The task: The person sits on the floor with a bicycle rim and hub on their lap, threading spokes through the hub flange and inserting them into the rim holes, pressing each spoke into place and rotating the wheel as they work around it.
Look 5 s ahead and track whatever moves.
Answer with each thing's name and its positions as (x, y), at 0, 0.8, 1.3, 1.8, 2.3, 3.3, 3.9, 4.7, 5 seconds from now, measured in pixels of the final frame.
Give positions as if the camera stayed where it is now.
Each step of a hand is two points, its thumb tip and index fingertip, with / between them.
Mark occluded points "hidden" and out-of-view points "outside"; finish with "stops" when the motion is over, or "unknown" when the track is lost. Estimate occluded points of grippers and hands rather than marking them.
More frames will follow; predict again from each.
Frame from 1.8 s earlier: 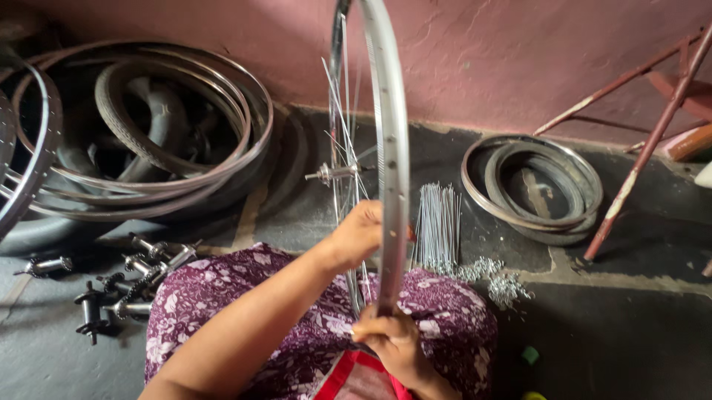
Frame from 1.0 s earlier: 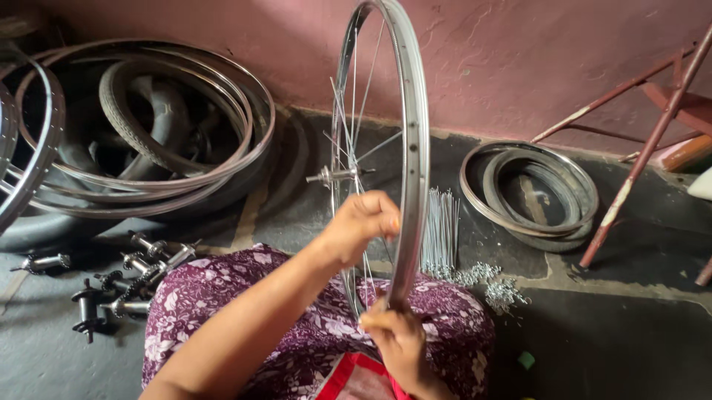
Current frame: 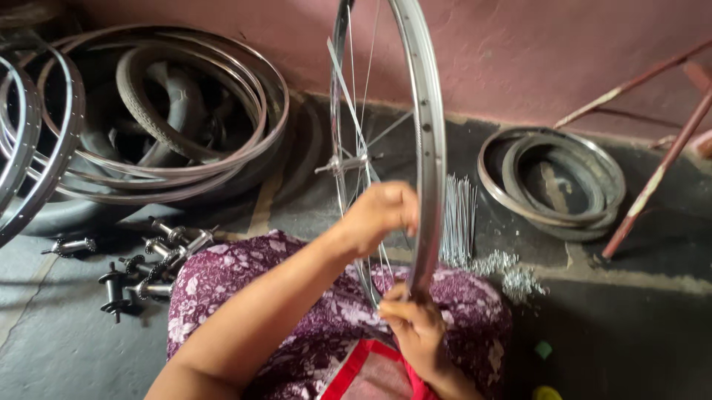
left hand: (420, 212)/(414, 212) (421, 182)/(425, 184) (420, 181)/(425, 181) (411, 178)/(422, 180) (408, 174)/(416, 177) (408, 179)/(415, 176) (407, 175)/(420, 179) (399, 184)/(407, 175) (399, 183)/(401, 186)
right hand: (381, 312)/(383, 306) (450, 180)/(450, 171) (431, 179)/(436, 172) (421, 180)/(423, 173) (416, 183)/(421, 175) (424, 198)/(414, 177) (425, 207)/(416, 182) (417, 248)/(428, 219) (406, 290)/(408, 263)

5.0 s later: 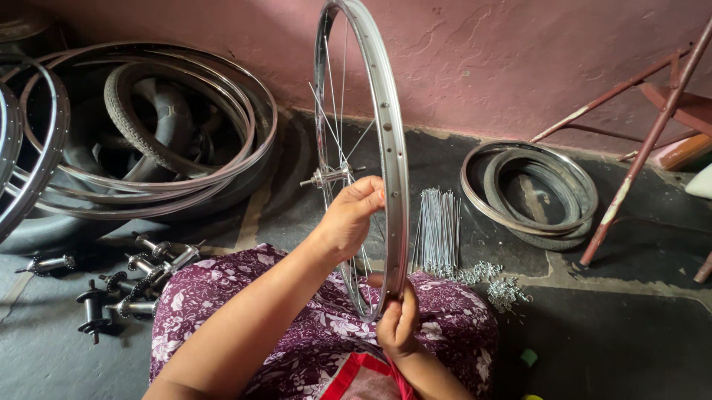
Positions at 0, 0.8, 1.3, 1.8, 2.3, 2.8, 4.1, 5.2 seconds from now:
silver bicycle wheel with hub and spokes: (360, 167) (367, 165) (367, 166) (327, 154) (345, 140) (358, 138) (352, 153) (337, 156)
left hand: (386, 194)/(388, 197) (389, 192)/(403, 196) (391, 187)/(405, 193) (312, 197)/(319, 141) (257, 154)/(287, 103) (290, 139)/(317, 100) (279, 237)/(288, 200) (264, 268)/(290, 230)
right hand: (395, 301)/(397, 274) (389, 305)/(394, 282) (388, 303)/(391, 276) (306, 310)/(305, 267) (340, 219)/(337, 197) (317, 224)/(318, 215) (342, 157)/(346, 143) (417, 242)/(417, 230)

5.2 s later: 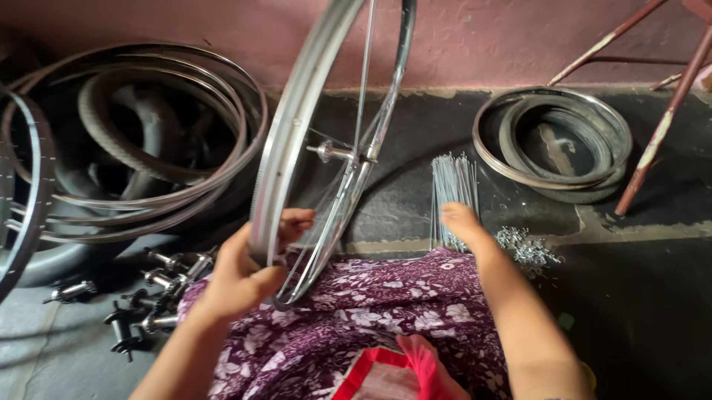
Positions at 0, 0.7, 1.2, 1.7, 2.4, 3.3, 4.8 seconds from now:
silver bicycle wheel with hub and spokes: (334, 142) (324, 135) (327, 137) (327, 136) (374, 138) (374, 141) (322, 153)
left hand: (276, 272)/(296, 230) (248, 256)/(270, 201) (258, 265)/(281, 213) (303, 251)/(313, 226) (398, 221)/(416, 211) (411, 210)/(412, 219) (273, 288)/(267, 234)
right hand: (434, 213)/(433, 201) (497, 240)/(500, 238) (501, 241)/(503, 242) (473, 204)/(470, 204) (397, 298)/(391, 297) (392, 308)/(390, 310) (426, 242)/(424, 243)

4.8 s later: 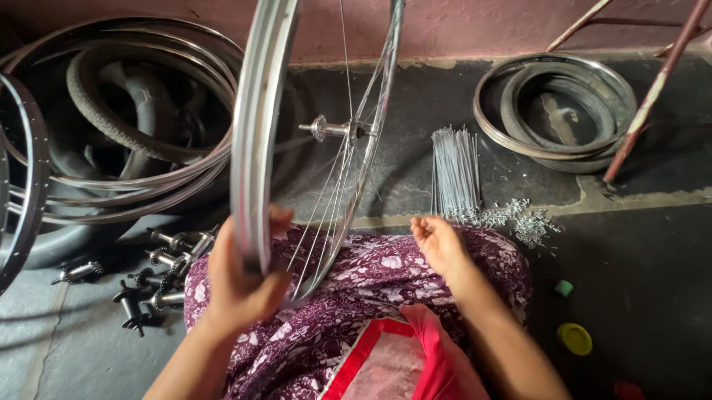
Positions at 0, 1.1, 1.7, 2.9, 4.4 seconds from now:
silver bicycle wheel with hub and spokes: (320, 128) (294, 162) (300, 162) (294, 157) (328, 150)
left hand: (276, 264)/(268, 211) (129, 384)/(154, 363) (155, 379)/(155, 340) (198, 344)/(142, 286) (232, 317)/(203, 250)
right hand: (426, 217)/(425, 219) (414, 188)/(418, 183) (417, 187)/(422, 182) (412, 165)/(417, 153) (434, 176)/(433, 173)

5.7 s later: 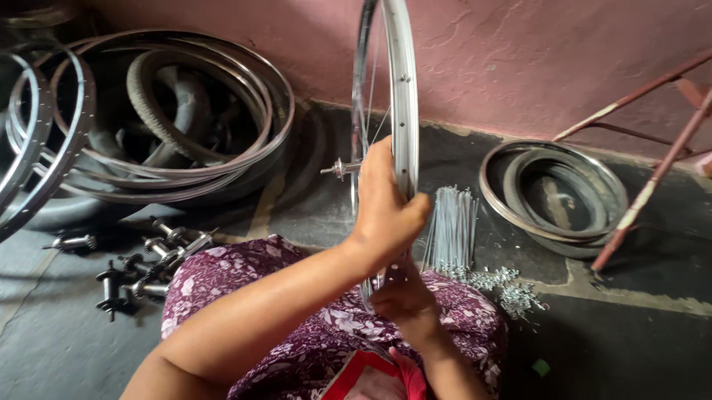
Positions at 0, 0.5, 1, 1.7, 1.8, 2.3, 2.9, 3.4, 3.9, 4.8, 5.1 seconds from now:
small silver spoke nipple: hidden hidden hidden (459, 210) (437, 198) hidden hidden hidden hidden hidden hidden
left hand: (416, 192)/(403, 137) (402, 182)/(413, 179) (411, 208)/(413, 215) (412, 186)/(420, 186) (412, 187)/(421, 187) (415, 186)/(426, 185) (419, 184)/(428, 183) (419, 200)/(428, 199) (415, 198)/(430, 193) (411, 207)/(416, 201) (410, 199)/(422, 199)
right hand: (377, 303)/(378, 296) (374, 312)/(369, 304) (378, 323)/(374, 317) (464, 218)/(475, 204) (446, 201)/(449, 196) (425, 187)/(426, 177) (423, 192)/(423, 185) (434, 216)/(429, 195) (424, 204)/(426, 197) (425, 204)/(419, 200) (413, 262)/(430, 233)

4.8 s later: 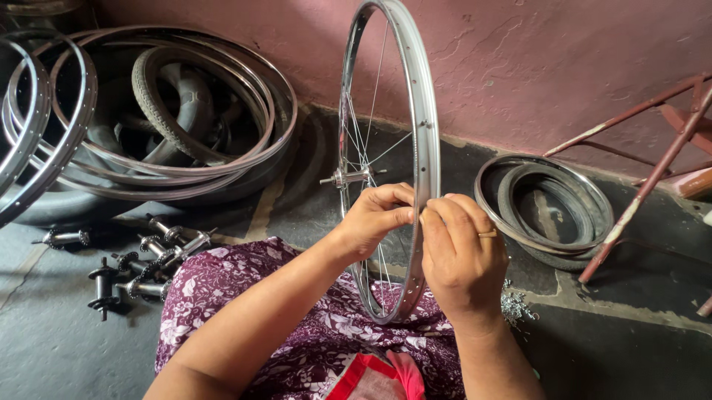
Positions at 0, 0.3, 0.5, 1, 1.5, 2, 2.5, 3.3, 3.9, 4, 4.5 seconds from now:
silver bicycle wheel with hub and spokes: (387, 168) (383, 167) (383, 168) (383, 167) (384, 167) (384, 167) (384, 167) (381, 166) (379, 162) (373, 162) (341, 148)
left hand: (413, 215)/(418, 208) (412, 206)/(424, 207) (413, 204)/(428, 201) (411, 203)/(425, 203) (412, 209)/(419, 212) (413, 210)/(419, 208) (413, 209)/(417, 210) (407, 204)/(424, 204) (388, 189)/(402, 165) (396, 209)/(382, 162) (275, 184)/(295, 133)
right hand: (431, 212)/(426, 208) (415, 268)/(432, 241) (380, 319)/(407, 284) (365, 319)/(378, 296) (363, 319)/(376, 293) (363, 319)/(377, 288) (363, 318)/(376, 292) (360, 319)/(374, 298) (346, 317)/(361, 297) (333, 323)/(344, 290) (358, 271)/(355, 258)

